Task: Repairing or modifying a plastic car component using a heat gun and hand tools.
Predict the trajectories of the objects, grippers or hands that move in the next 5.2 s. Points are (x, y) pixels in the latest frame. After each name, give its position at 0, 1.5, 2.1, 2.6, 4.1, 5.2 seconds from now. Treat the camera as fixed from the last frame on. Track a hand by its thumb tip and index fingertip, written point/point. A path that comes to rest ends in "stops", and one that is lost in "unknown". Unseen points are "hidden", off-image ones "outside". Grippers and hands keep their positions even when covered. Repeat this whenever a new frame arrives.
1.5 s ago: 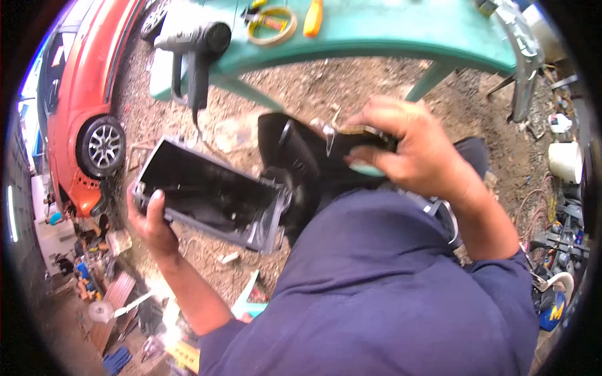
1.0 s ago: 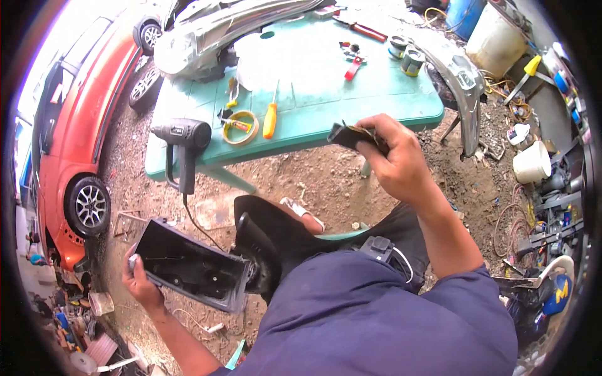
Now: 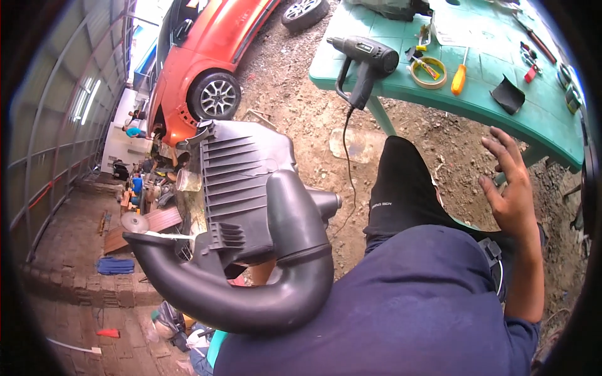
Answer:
black plastic air filter housing with curved duct: (249, 216) (270, 165) (314, 128) (367, 171) (360, 161) (365, 160)
left hand: (247, 209)/(237, 178) (280, 159)/(289, 137) (299, 187)/(287, 172) (321, 209)/(313, 170) (365, 201)/(357, 182) (359, 202)/(360, 182)
right hand: (491, 181)/(488, 140) (340, 198)/(359, 123) (369, 184)/(382, 130) (402, 197)/(417, 161) (383, 201)/(373, 183) (381, 206)/(377, 176)

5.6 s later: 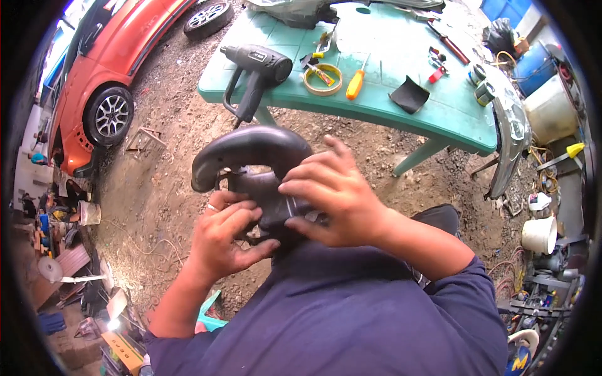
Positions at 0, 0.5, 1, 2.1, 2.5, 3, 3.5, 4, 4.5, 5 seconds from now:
black plastic air filter housing with curved duct: (265, 188) (256, 197) (220, 219) (231, 191) (234, 189) (233, 171) (238, 157) (252, 152) (262, 135) (259, 135)
dark gray corded heat gun: (259, 69) (259, 69) (257, 69) (346, 184) (335, 181) (341, 180) (321, 187) (319, 189) (328, 176) (330, 156)
left hand: (267, 235)/(259, 216) (225, 226)/(214, 207) (197, 240)/(201, 224) (223, 206)/(223, 185) (227, 204)/(232, 182) (215, 175)/(225, 172) (230, 167)/(228, 155) (234, 151)/(237, 142) (246, 128)/(249, 122) (243, 116)/(241, 113)
right hand: (297, 219)/(287, 188) (255, 102)/(263, 114) (242, 84)/(241, 90) (378, 223)/(359, 182) (366, 215)/(345, 173) (374, 217)/(346, 170) (351, 216)/(328, 188) (347, 214)/(326, 188) (352, 210)/(337, 182) (352, 196)/(340, 167)

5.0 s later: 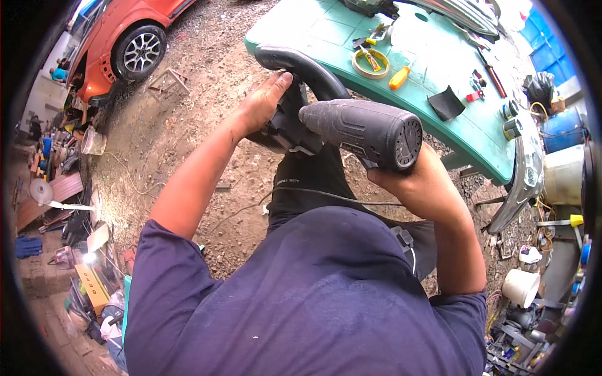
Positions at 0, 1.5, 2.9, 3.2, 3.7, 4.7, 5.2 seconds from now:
dark gray corded heat gun: (367, 131) (366, 128) hidden (348, 139) (364, 131) (359, 152) (353, 155)
left hand: (285, 75)/(280, 74) (291, 74)/(284, 75) (290, 69)/(299, 84) (288, 68)/(298, 83) (292, 66)/(302, 83) stops

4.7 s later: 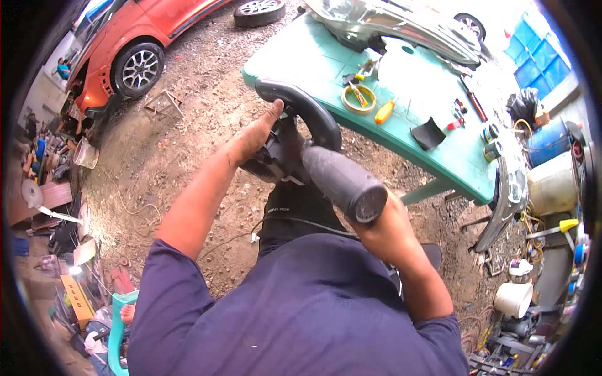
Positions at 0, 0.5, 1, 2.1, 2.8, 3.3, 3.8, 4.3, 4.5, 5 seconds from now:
dark gray corded heat gun: (346, 182) (341, 185) (333, 186) (337, 183) (342, 188) (339, 185) (342, 196) (335, 200) (339, 189) (332, 186)
left hand: (277, 101)/(295, 116) (280, 100)/(296, 118) (281, 99)/(292, 111) (272, 103)/(281, 111) (268, 98)/(287, 107) (260, 96)/(290, 110) (242, 108)/(279, 110) (249, 108)/(280, 108) stops
right hand: (353, 216)/(358, 189) (354, 218)/(357, 193) (347, 216)/(349, 193) (350, 216)/(354, 186) (355, 224)/(358, 197) (353, 222)/(359, 194) (355, 234)/(363, 203) (351, 230)/(357, 196) (351, 228)/(358, 194) (345, 223)/(352, 191)

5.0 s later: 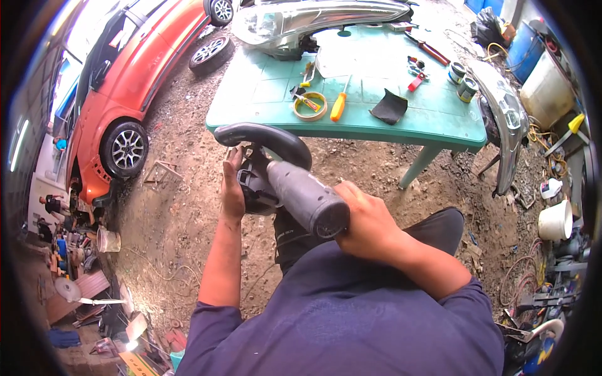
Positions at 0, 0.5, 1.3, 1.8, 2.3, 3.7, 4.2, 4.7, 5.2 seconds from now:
dark gray corded heat gun: (309, 198) (309, 211) (319, 201) (319, 200) (312, 196) (319, 194) (314, 194) (323, 185) (366, 114)
left hand: (220, 160)/(248, 147) (227, 161)/(237, 139) (226, 162)/(231, 140) (226, 163)/(230, 141) (227, 163)/(233, 140) (228, 164)/(229, 140) (228, 165)/(233, 142) (215, 163)/(235, 145) (248, 161)/(242, 157)
right hand: (335, 227)/(330, 196) (338, 229)/(331, 197) (344, 226)/(339, 198) (343, 229)/(338, 200) (338, 225)/(332, 196) (342, 223)/(335, 193) (337, 224)/(331, 195) (345, 215)/(340, 186) (374, 149)/(380, 133)

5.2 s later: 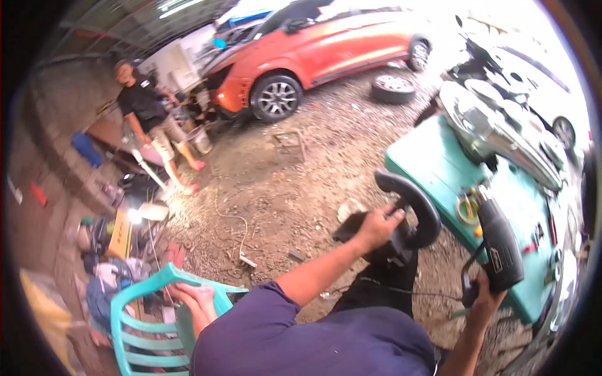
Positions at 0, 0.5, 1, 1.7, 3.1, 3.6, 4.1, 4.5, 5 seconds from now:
black plastic air filter housing with curved duct: (400, 230) (382, 224) (347, 219) (307, 219) (391, 248) stops
dark gray corded heat gun: (497, 246) (478, 220) (457, 202) (435, 154) (431, 163) stops
yellow-handled screwdriver: (479, 231) hidden hidden hidden (478, 225) (491, 235) (423, 259) (413, 265) (410, 267)
left hand: (398, 211)/(389, 202) (383, 212)/(384, 207) (331, 192)/(336, 197) (287, 197)/(293, 199) (349, 214)/(363, 217) (373, 228)/(383, 223) (385, 246)/(389, 233) (381, 255)/(386, 238) (378, 264)/(381, 236)
right hand: (480, 272)/(489, 263) (472, 241)/(479, 237) (455, 222)/(458, 214) (448, 154)/(447, 160) (479, 219)/(487, 211) (481, 237)/(495, 221) (407, 266)/(412, 255) (397, 269)/(404, 262) (395, 273)/(401, 265)

